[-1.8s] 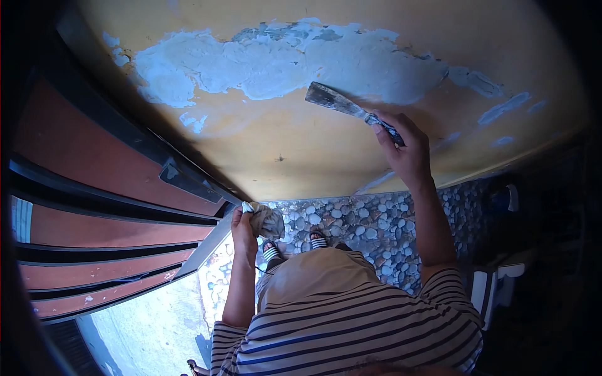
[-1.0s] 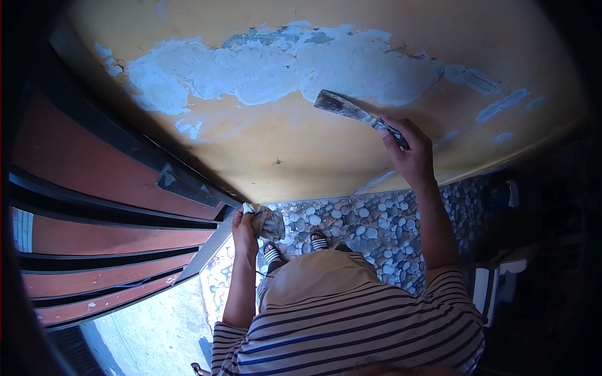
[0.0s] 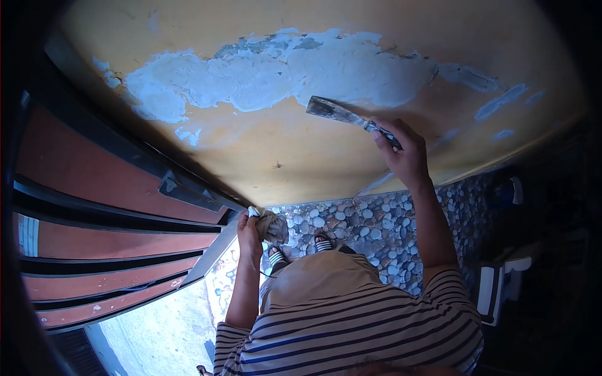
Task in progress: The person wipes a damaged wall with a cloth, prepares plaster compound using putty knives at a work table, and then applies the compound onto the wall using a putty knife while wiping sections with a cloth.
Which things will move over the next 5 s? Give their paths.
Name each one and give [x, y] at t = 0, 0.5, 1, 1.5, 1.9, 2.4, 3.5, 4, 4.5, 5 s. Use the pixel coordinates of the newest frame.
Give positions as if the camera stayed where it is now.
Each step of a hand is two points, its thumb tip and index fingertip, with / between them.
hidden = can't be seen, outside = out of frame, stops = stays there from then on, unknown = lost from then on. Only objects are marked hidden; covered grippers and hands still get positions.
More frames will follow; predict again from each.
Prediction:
metal putty knife with black handle: [355, 118] [346, 116] [343, 115] [353, 116] [348, 117] [366, 118] [412, 132] [396, 124] [365, 112] [367, 113]
crumpled grey-white cloth: [269, 227] [271, 223] [270, 219] [271, 220] [273, 218] [290, 212] [310, 115] [257, 145] [279, 212] [279, 217]
left hand: [255, 216]/[256, 210] [256, 214]/[255, 207] [256, 213]/[254, 208] [255, 210]/[254, 206] [258, 210]/[258, 207] [275, 205]/[274, 201] [314, 119]/[305, 108] [261, 145]/[251, 147] [273, 210]/[267, 212] [276, 214]/[270, 216]
right hand: [376, 133]/[377, 119] [368, 131]/[369, 117] [365, 129]/[365, 115] [375, 130]/[374, 118] [369, 130]/[369, 118] [383, 132]/[384, 119] [428, 147]/[426, 136] [416, 137]/[413, 124] [389, 122]/[386, 108] [388, 126]/[386, 113]

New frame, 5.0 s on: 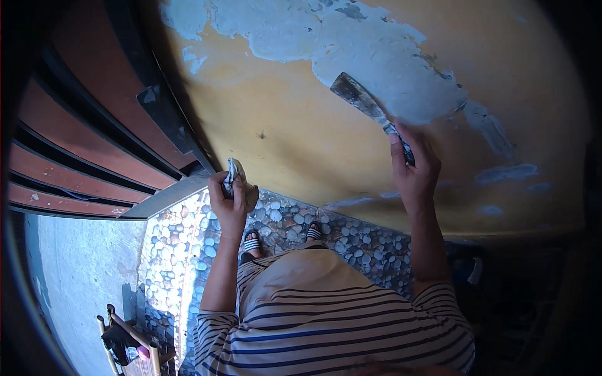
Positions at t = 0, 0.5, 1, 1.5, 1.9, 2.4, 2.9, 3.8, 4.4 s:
metal putty knife with black handle: [377, 114] [364, 109] [352, 102] [362, 108] [361, 108] [375, 149] [404, 158] [385, 118] [417, 133]
crumpled grey-white cloth: [239, 182] [235, 187] [234, 187] [236, 183] [238, 182] [264, 99] [316, 105] [257, 178] [259, 186]
left hand: [237, 178]/[230, 177] [232, 184]/[226, 183] [232, 184]/[227, 183] [235, 179]/[228, 179] [236, 178]/[230, 177] [267, 99]/[248, 85] [312, 108]/[309, 93] [252, 170]/[247, 163] [253, 177]/[248, 172]
right hand: [392, 136]/[397, 121] [379, 130]/[381, 116] [371, 126]/[375, 110] [378, 130]/[382, 116] [377, 129]/[380, 115] [387, 171]/[390, 157] [417, 181]/[422, 168] [400, 140]/[404, 125] [430, 152]/[434, 140]

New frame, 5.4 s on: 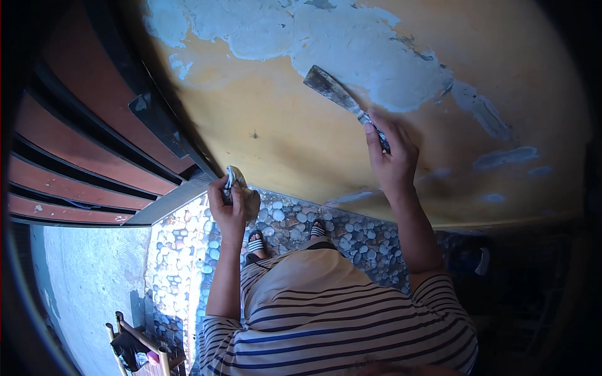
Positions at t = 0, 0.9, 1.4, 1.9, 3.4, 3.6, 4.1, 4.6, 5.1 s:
metal putty knife with black handle: [351, 105] [327, 93] [341, 102] [362, 126] [409, 130] [424, 136] [421, 137] [406, 129] [398, 121]
crumpled grey-white cloth: [240, 191] [242, 185] [254, 171] [256, 139] [275, 177] [264, 185] [259, 187] [265, 190] [273, 200]
left hand: [236, 185]/[230, 181] [236, 181]/[229, 176] [248, 164]/[241, 160] [251, 129]/[240, 122] [275, 179]/[271, 169] [267, 188]/[260, 178] [259, 188]/[253, 181] [262, 189]/[258, 183] [272, 198]/[265, 192]
right hand: [369, 126]/[372, 111] [347, 115]/[350, 101] [358, 121]/[363, 107] [376, 147]/[379, 132] [422, 149]/[426, 136] [435, 156]/[439, 143] [431, 153]/[435, 141] [419, 150]/[423, 136] [413, 143]/[417, 130]

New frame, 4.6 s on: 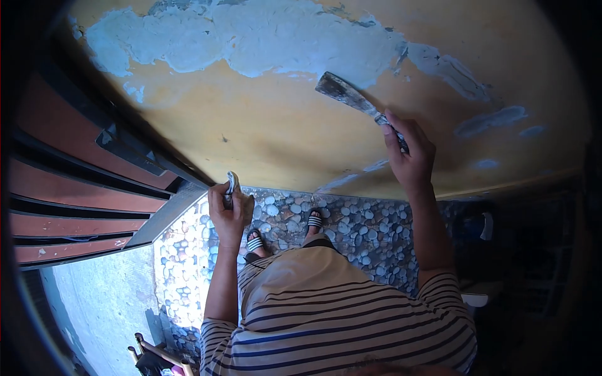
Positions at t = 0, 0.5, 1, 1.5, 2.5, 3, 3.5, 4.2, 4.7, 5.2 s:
metal putty knife with black handle: [367, 107] [355, 100] [372, 103] [400, 109] [421, 129] [433, 140] [426, 109] [378, 99] [373, 100] [372, 99]
crumpled grey-white cloth: [237, 194] [246, 203] [283, 204] [290, 193] [304, 102] [295, 83] [308, 148] [290, 180] [282, 189] [271, 192]
left hand: [235, 194]/[229, 188] [244, 201]/[237, 197] [279, 200]/[271, 196] [285, 188]/[278, 186] [303, 100]/[294, 92] [296, 82]/[288, 77] [312, 157]/[306, 148] [294, 182]/[285, 177] [283, 188]/[274, 183] [272, 193]/[263, 189]
right hand: [385, 127]/[387, 111] [377, 121]/[378, 106] [389, 120]/[391, 105] [417, 124]/[419, 110] [434, 149]/[437, 136] [444, 162]/[446, 148] [446, 127]/[446, 111] [401, 113]/[400, 99] [392, 115]/[392, 102] [391, 118]/[392, 103]

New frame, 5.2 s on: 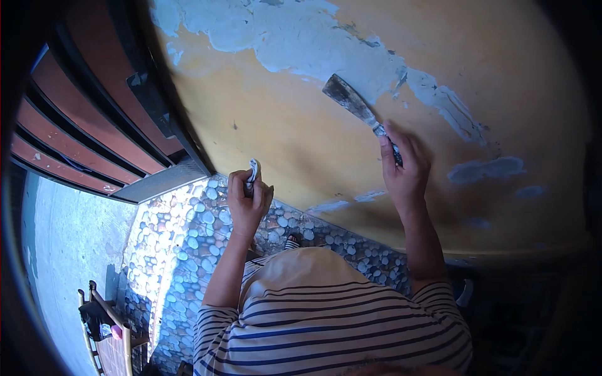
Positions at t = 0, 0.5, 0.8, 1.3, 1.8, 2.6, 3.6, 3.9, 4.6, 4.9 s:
metal putty knife with black handle: [368, 117] [368, 114] [363, 113] [386, 148] [409, 168] [370, 138] [371, 141] [374, 144] [374, 145] [378, 131]
crumpled grey-white cloth: [257, 180] [254, 173] [261, 164] [262, 95] [282, 77] [260, 171] [264, 177] [263, 177] [269, 172] [277, 169]
left hand: [257, 181]/[251, 174] [255, 174]/[248, 166] [261, 162]/[254, 155] [262, 86]/[247, 78] [275, 70]/[265, 62] [265, 176]/[261, 167] [268, 180]/[263, 171] [264, 180]/[259, 171] [270, 173]/[266, 165] [279, 171]/[274, 162]
right hand: [382, 138]/[385, 124] [383, 135]/[387, 121] [376, 133]/[380, 118] [395, 170]/[400, 157] [416, 191]/[421, 179] [367, 159]/[367, 152] [366, 160]/[362, 158] [369, 161]/[366, 157] [371, 159]/[368, 157] [374, 151]/[371, 147]

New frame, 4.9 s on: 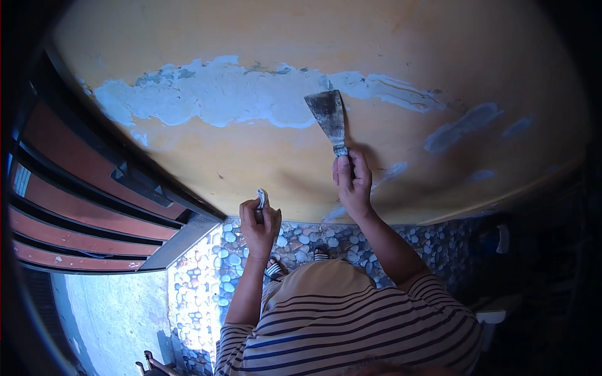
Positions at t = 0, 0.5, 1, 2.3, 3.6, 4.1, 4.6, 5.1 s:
metal putty knife with black handle: [338, 138] [340, 134] [334, 123] [334, 117] [381, 162] [341, 120] [361, 126] [359, 119]
crumpled grey-white cloth: [264, 206] [263, 205] [266, 204] [271, 199] [315, 139] [257, 208] [238, 214] [242, 217]
left hand: [267, 207]/[259, 201] [265, 206]/[256, 200] [268, 205]/[260, 198] [273, 200]/[266, 195] [316, 152]/[325, 137] [259, 209]/[255, 202] [239, 211]/[233, 206] [242, 213]/[237, 207]
right hand: [340, 158]/[338, 156] [342, 155]/[340, 153] [341, 148]/[340, 144] [343, 143]/[342, 140] [387, 181]/[384, 170] [352, 147]/[355, 133] [369, 150]/[373, 138] [368, 143]/[371, 129]

